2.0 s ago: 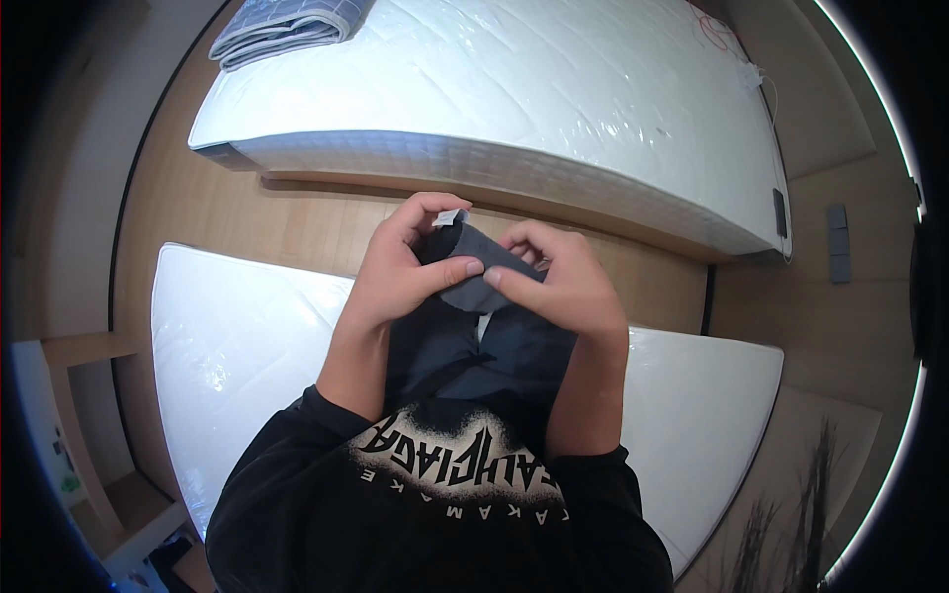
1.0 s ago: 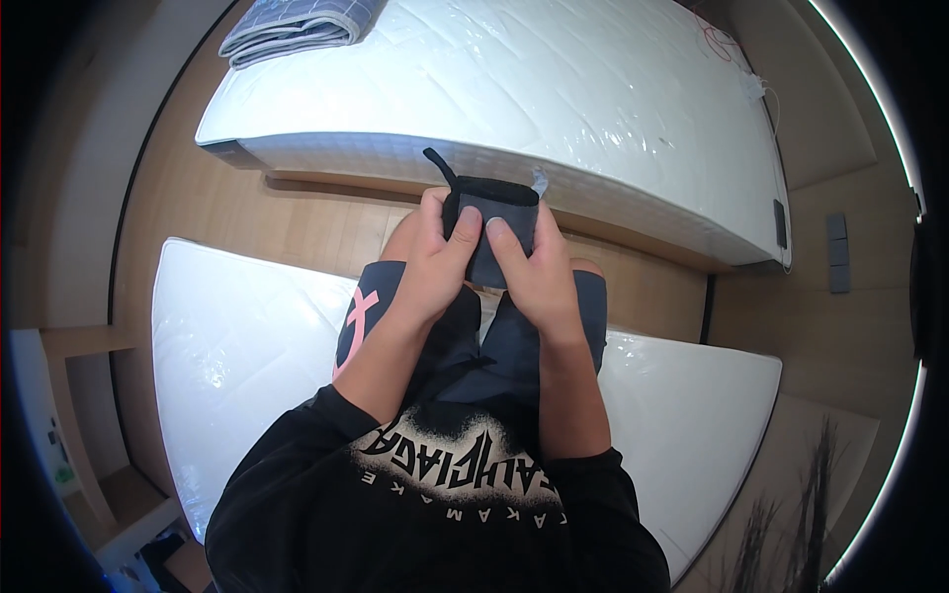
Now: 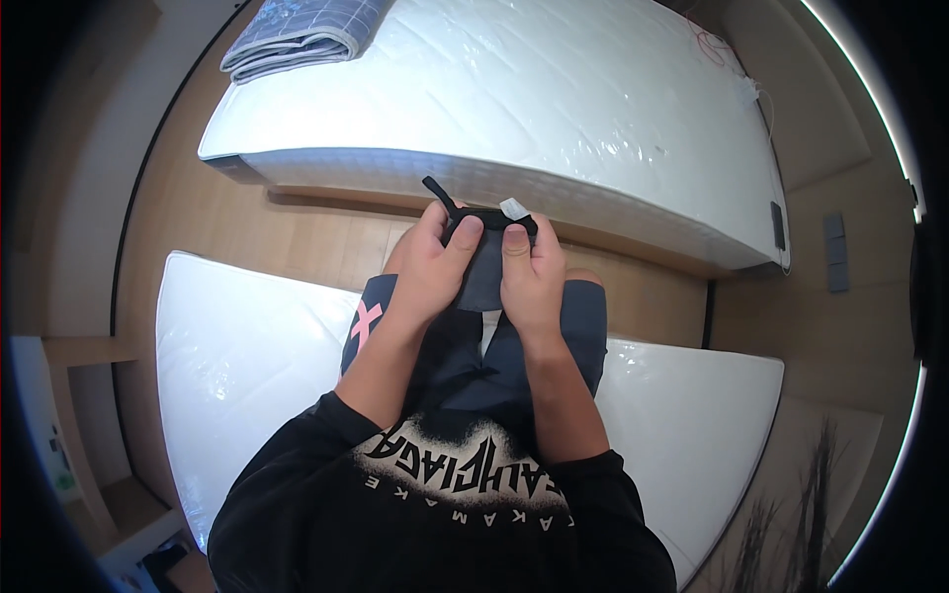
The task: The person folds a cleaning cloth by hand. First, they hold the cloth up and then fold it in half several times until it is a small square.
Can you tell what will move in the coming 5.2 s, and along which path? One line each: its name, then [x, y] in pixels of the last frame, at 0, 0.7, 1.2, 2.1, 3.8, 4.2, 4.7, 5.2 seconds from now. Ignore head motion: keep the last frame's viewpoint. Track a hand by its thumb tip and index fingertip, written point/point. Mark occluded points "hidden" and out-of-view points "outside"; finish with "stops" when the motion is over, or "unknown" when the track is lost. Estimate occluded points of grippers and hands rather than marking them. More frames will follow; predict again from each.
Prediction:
grey and yellow cleaning cloth: [488, 255] [476, 225] [489, 211] [471, 247] [480, 297] [480, 286] [440, 251] [471, 260]
left hand: [476, 215]/[468, 219] [465, 206]/[460, 198] [488, 233]/[478, 205] [400, 216]/[436, 207] [401, 265]/[413, 260] [392, 259]/[392, 254] [441, 238]/[443, 225] [431, 254]/[434, 241]
right hand: [509, 221]/[507, 208] [505, 225]/[502, 258] [514, 229]/[513, 227] [522, 238]/[521, 218] [560, 228]/[521, 222] [580, 226]/[541, 208] [514, 246]/[526, 200] [520, 254]/[528, 240]

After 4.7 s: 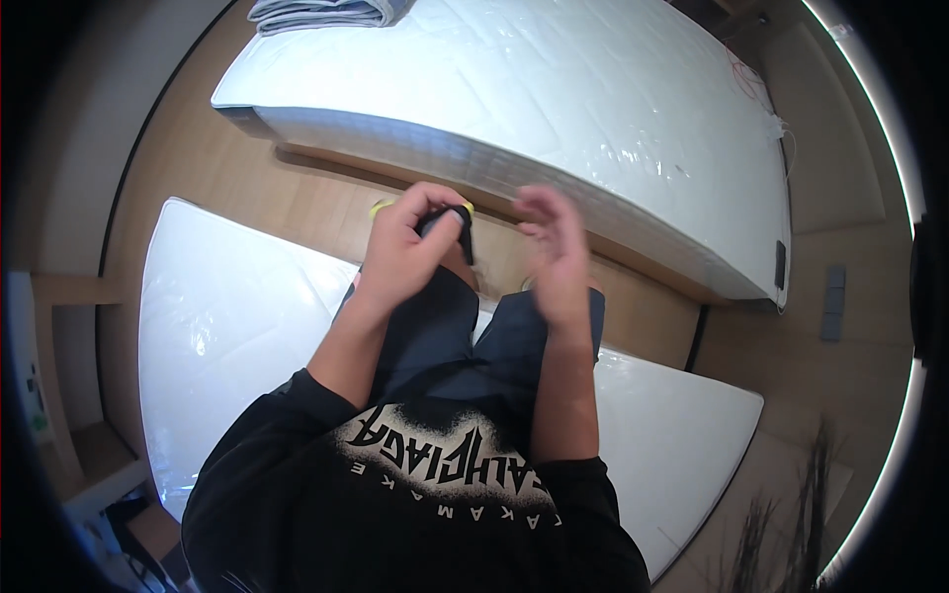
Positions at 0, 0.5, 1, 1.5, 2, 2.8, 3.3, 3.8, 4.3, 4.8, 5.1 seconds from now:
grey and yellow cleaning cloth: [449, 228] [482, 241] [501, 275] [431, 232] [456, 231] [509, 243] [489, 240] [489, 234] [490, 237] [497, 238] [500, 223]
left hand: [453, 215]/[456, 203] [442, 229]/[448, 216] [486, 277]/[506, 248] [363, 196]/[379, 174] [348, 158]/[367, 150] [496, 231]/[497, 213] [473, 213]/[470, 211] [470, 219]/[472, 208] [458, 208]/[463, 214] [471, 216]/[481, 209] [489, 239]/[495, 214]
right hand: [524, 233]/[542, 190] [531, 242]/[542, 228] [474, 286]/[508, 253] [508, 249]/[515, 235] [548, 246]/[549, 247] [531, 234]/[546, 200] [523, 234]/[526, 195] [522, 228]/[530, 198] [526, 226]/[538, 196] [531, 227]/[546, 193] [517, 239]/[545, 194]

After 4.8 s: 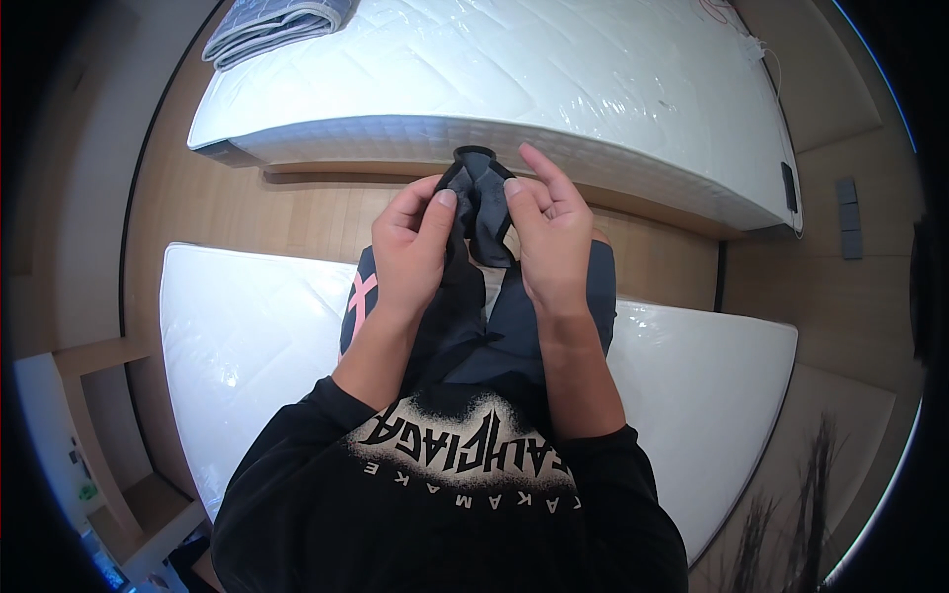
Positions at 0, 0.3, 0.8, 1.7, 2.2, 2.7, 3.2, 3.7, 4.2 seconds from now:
grey and yellow cleaning cloth: [479, 205] [477, 189] [481, 183] [491, 220] [489, 230] [468, 221] [459, 242] [463, 240] [495, 224]
left hand: [446, 188]/[456, 179] [470, 207]/[470, 181] [495, 239]/[500, 197] [447, 213]/[446, 184] [452, 228]/[451, 197] [419, 201]/[429, 197] [459, 229]/[461, 213] [471, 250]/[470, 224] [417, 189]/[434, 184]
right hand: [510, 186]/[521, 149] [497, 201]/[519, 151] [499, 202]/[531, 146] [543, 219]/[543, 162] [544, 223]/[538, 170] [540, 222]/[524, 178] [474, 242]/[478, 218] [485, 241]/[483, 225] [578, 180]/[561, 182]

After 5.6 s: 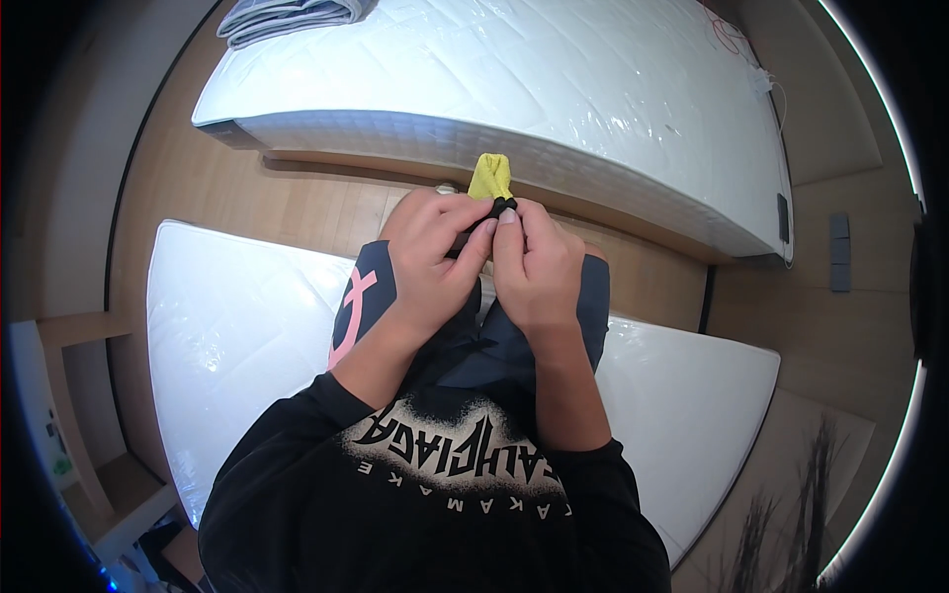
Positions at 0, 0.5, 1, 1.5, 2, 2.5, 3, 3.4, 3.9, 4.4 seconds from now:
grey and yellow cleaning cloth: [489, 200] [500, 219] [514, 208] [511, 209] [507, 221] [499, 221] [502, 225] [498, 227] [498, 239] [494, 239]
left hand: [482, 222]/[483, 202] [460, 227]/[467, 187] [473, 223]/[478, 210] [489, 251]/[495, 210] [486, 228]/[484, 200] [470, 219]/[457, 194] [489, 243]/[474, 218] [485, 242]/[470, 218] [486, 240]/[469, 228] [467, 228]/[458, 196]
right hand: [507, 213]/[505, 213] [531, 216]/[528, 205] [578, 206]/[559, 188] [569, 211]/[553, 192] [558, 208]/[548, 192] [546, 209]/[539, 194] [523, 211]/[527, 199] [531, 214]/[537, 203] [543, 207]/[542, 203] [549, 214]/[542, 205]

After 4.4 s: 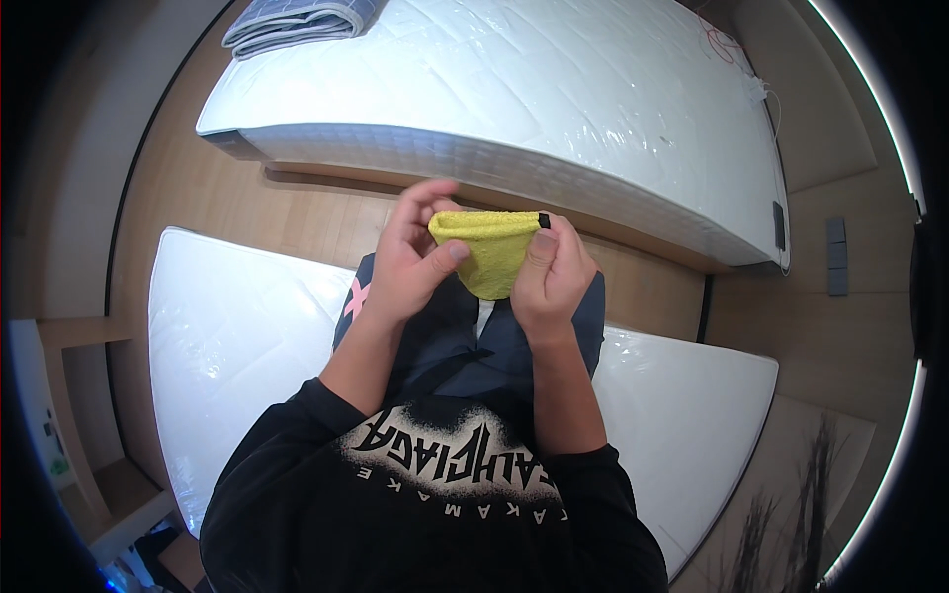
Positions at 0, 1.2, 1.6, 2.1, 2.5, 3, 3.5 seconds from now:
grey and yellow cleaning cloth: [488, 249] [490, 251] [500, 262] [517, 240] [520, 237] [516, 239] [508, 233]
left hand: [462, 238]/[454, 208] [468, 224]/[472, 214] [495, 262]/[495, 241] [467, 214]/[476, 216] [471, 208]/[488, 214] [480, 213]/[474, 207] [467, 200]/[480, 197]
right hand: [541, 224]/[535, 216] [539, 215]/[535, 203] [517, 250]/[524, 238] [577, 207]/[563, 212] [572, 202]/[568, 211] [566, 204]/[568, 220] [554, 202]/[554, 208]

